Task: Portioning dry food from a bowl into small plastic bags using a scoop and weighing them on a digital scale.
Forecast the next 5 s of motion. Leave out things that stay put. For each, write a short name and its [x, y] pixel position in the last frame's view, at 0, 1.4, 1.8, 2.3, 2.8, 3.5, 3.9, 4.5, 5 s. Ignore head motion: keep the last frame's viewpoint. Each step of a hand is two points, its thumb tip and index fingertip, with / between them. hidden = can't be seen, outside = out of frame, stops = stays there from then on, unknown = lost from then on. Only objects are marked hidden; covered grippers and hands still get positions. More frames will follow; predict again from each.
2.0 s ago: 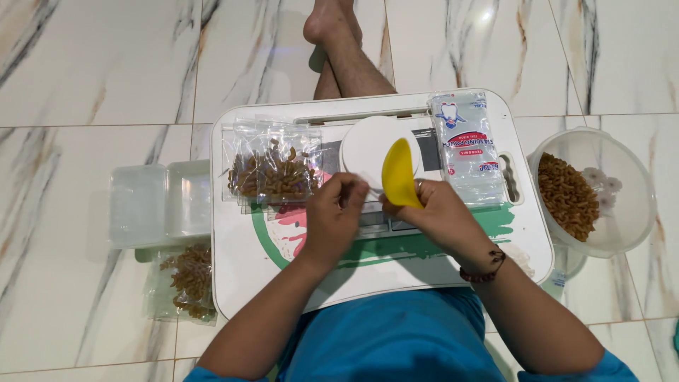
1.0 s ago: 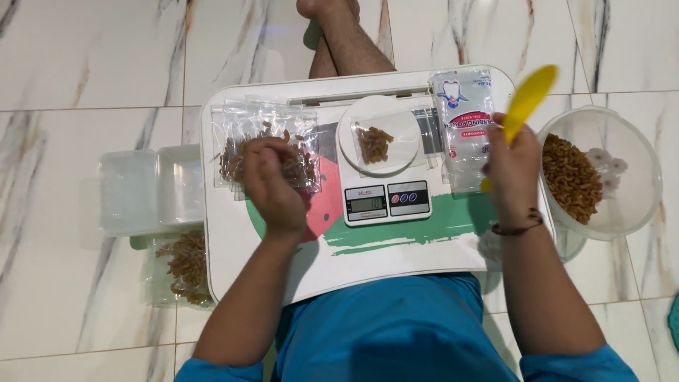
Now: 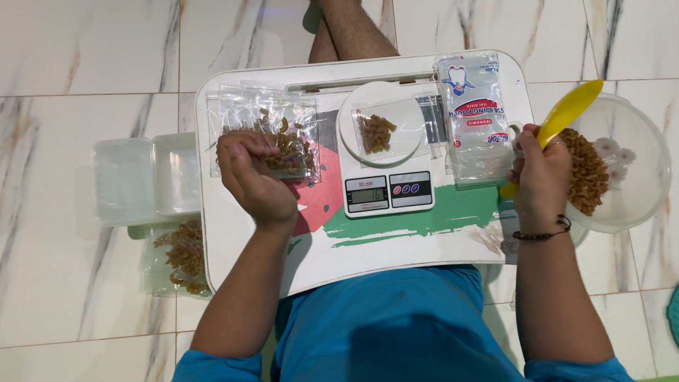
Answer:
yellow plastic scoop: [559, 122] [425, 136] [420, 135] [416, 143] [418, 160] [465, 145] [571, 161] [562, 165] [558, 145]
small clear bag of dry food: [389, 131] [379, 140] [375, 137] [387, 189] [380, 198] [360, 194] [336, 183] [336, 180] [367, 191]
left hand: [237, 149]/[256, 153] [395, 193]/[385, 143] [393, 199]/[385, 144] [398, 225]/[405, 156] [404, 223]/[381, 167] [389, 205]/[360, 160] [349, 219]/[314, 139] [350, 209]/[313, 141] [386, 203]/[354, 157]
right hand: [527, 134]/[526, 129] [421, 161]/[443, 155] [417, 158]/[434, 157] [403, 171]/[414, 184] [403, 198]/[402, 198] [440, 189]/[465, 153] [590, 176]/[590, 168] [579, 184]/[579, 187] [585, 167]/[586, 149]

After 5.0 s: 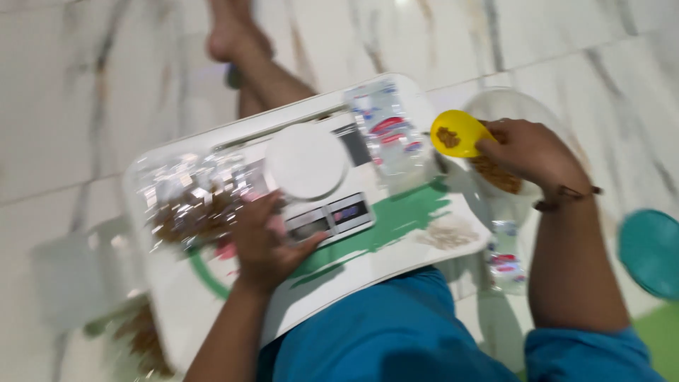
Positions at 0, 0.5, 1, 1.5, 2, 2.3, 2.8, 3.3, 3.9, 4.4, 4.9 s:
yellow plastic scoop: [463, 135] [315, 171] [308, 209] [346, 167] [386, 118] [471, 121] [470, 131] [467, 130] [468, 132] [363, 141] [358, 137]
small clear bag of dry food: [289, 225] [286, 215] [286, 206] [285, 197] [309, 166] [304, 161] [304, 161] [304, 161] [302, 159] [317, 167] [304, 172]
left hand: [324, 228]/[278, 195] [326, 210]/[277, 179] [334, 219]/[281, 169] [289, 199]/[263, 165] [230, 199]/[233, 184] [200, 209]/[205, 201] [194, 211]/[198, 203] [204, 208]/[209, 204] [305, 194]/[298, 175] [296, 187]/[288, 170] [301, 191]/[290, 169]
right hand: [488, 148]/[487, 132] [342, 166]/[341, 153] [319, 226]/[314, 196] [329, 194]/[329, 195] [374, 145]/[388, 135] [449, 132]/[443, 130] [449, 149]/[445, 148] [446, 148]/[441, 147] [447, 150]/[442, 147] [365, 171]/[372, 162] [351, 172]/[355, 150]

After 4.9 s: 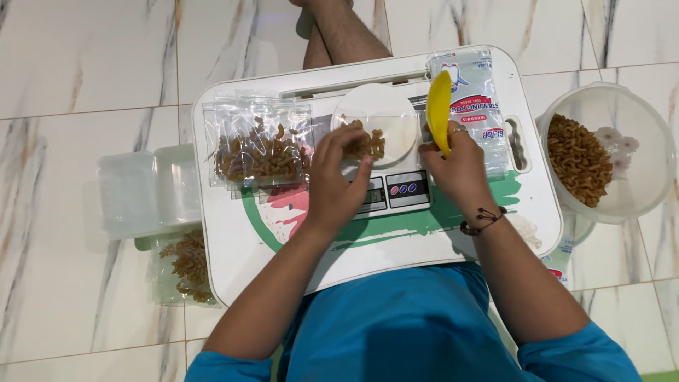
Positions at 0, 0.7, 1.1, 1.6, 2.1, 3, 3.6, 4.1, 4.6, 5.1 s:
yellow plastic scoop: [439, 112] [450, 109] [548, 112] [585, 133] [575, 132] [410, 172] [590, 107] [564, 151] [566, 119] [406, 126]
small clear bag of dry food: [380, 138] [387, 133] [385, 129] [385, 129] [385, 129] [387, 180] [366, 186] [361, 186] [367, 182] [375, 172]
left hand: [369, 157]/[365, 131] [344, 146]/[346, 133] [297, 136]/[296, 120] [273, 138]/[272, 130] [275, 138]/[273, 131] [412, 218]/[377, 141] [374, 202]/[353, 174] [373, 200]/[344, 175] [381, 194]/[359, 164] [394, 188]/[353, 148]
right hand: [422, 149]/[432, 126] [432, 145]/[435, 127] [517, 126]/[521, 111] [551, 144]/[552, 139] [539, 145]/[537, 138] [402, 202]/[408, 196] [603, 128]/[613, 120] [581, 170]/[581, 166] [601, 143]/[604, 130] [454, 133]/[444, 104]

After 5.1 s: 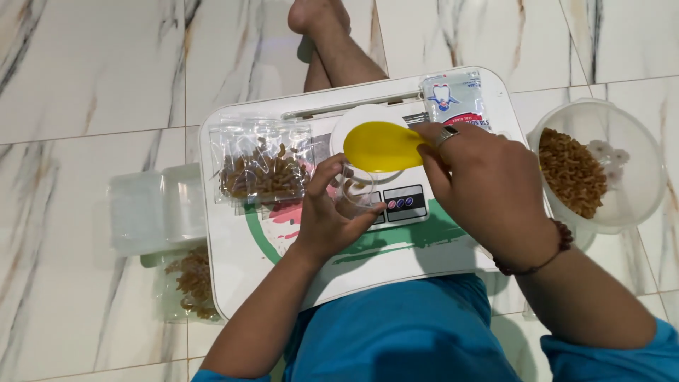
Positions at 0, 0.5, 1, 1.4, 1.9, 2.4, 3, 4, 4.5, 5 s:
yellow plastic scoop: [387, 146] [384, 172] [442, 118] [452, 113] [554, 150] [544, 154] [433, 118] [359, 165] [359, 126] [435, 118]
small clear bag of dry food: [356, 191] [355, 195] [372, 154] [367, 148] [362, 145] [362, 145] [350, 146] [301, 199] [277, 160] [230, 162]
left hand: [382, 205]/[338, 168] [392, 203]/[355, 168] [365, 194]/[323, 151] [251, 157]/[231, 140] [219, 176]/[218, 162] [221, 176]/[219, 164] [249, 168]/[258, 162] [288, 153]/[303, 173] [281, 144]/[254, 109] [225, 157]/[209, 134]
right hand: [432, 152]/[421, 125] [380, 202]/[386, 160] [422, 139]/[418, 141] [434, 145]/[434, 141] [519, 152]/[517, 151] [508, 157]/[504, 158] [413, 147]/[418, 147] [338, 199]/[340, 180] [340, 152]/[336, 142] [408, 144]/[405, 132]

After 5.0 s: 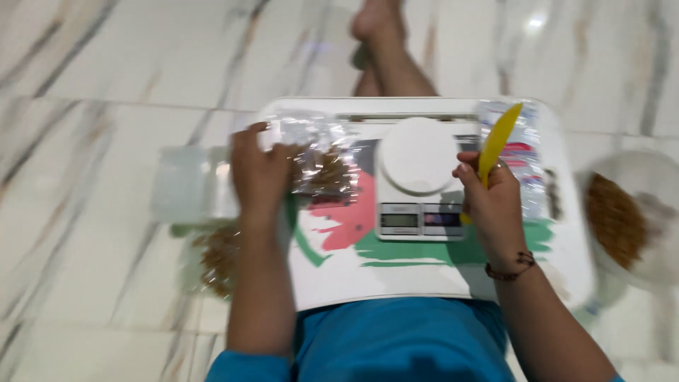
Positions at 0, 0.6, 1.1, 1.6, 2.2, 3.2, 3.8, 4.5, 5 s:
yellow plastic scoop: [494, 146] [491, 232] [484, 228] [492, 230] [497, 234] [497, 232] [602, 290] [469, 202] [469, 195]
small empty clear bag: hidden hidden hidden hidden hidden [512, 182] [568, 276] [423, 189] [416, 183]
left hand: [278, 151]/[268, 127] [333, 164]/[334, 152] [339, 166]/[337, 157] [342, 166]/[341, 161] [341, 167]/[341, 163] [342, 166]/[342, 161] [342, 166]/[343, 160] [432, 246]/[413, 223] [426, 242]/[410, 221]
right hand: [462, 167]/[460, 155] [522, 242]/[505, 212] [513, 240]/[511, 197] [517, 225]/[522, 225] [521, 233]/[524, 230] [521, 250]/[522, 233] [594, 260]/[611, 260] [423, 221]/[423, 215] [420, 229]/[422, 202]

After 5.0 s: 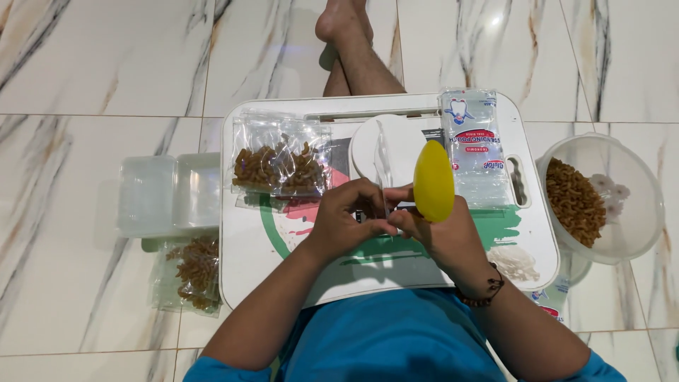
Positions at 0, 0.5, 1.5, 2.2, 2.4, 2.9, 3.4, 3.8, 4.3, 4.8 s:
yellow plastic scoop: [434, 184] [432, 186] [398, 228] [402, 226] [387, 242] [382, 248] [401, 213] [393, 232] [438, 220] [438, 203]
small empty clear bag: [383, 175] [381, 174] [396, 165] [387, 166] [398, 172] [410, 168] [407, 156] [404, 166] [403, 192] [410, 209]
left hand: [396, 231]/[380, 213] [399, 232]/[380, 210] [404, 226]/[387, 209] [385, 208]/[380, 218] [395, 211]/[378, 218] [395, 209]/[387, 218] [393, 208]/[383, 219] [405, 212]/[384, 224] [415, 265]/[398, 191] [419, 227]/[411, 176]
right hand: [389, 220]/[391, 194] [389, 217]/[391, 198] [387, 223]/[399, 209] [384, 229]/[396, 215] [378, 231]/[397, 216] [377, 226]/[394, 216] [386, 215]/[396, 211] [381, 216]/[399, 212] [415, 210]/[422, 221] [414, 204]/[425, 207]

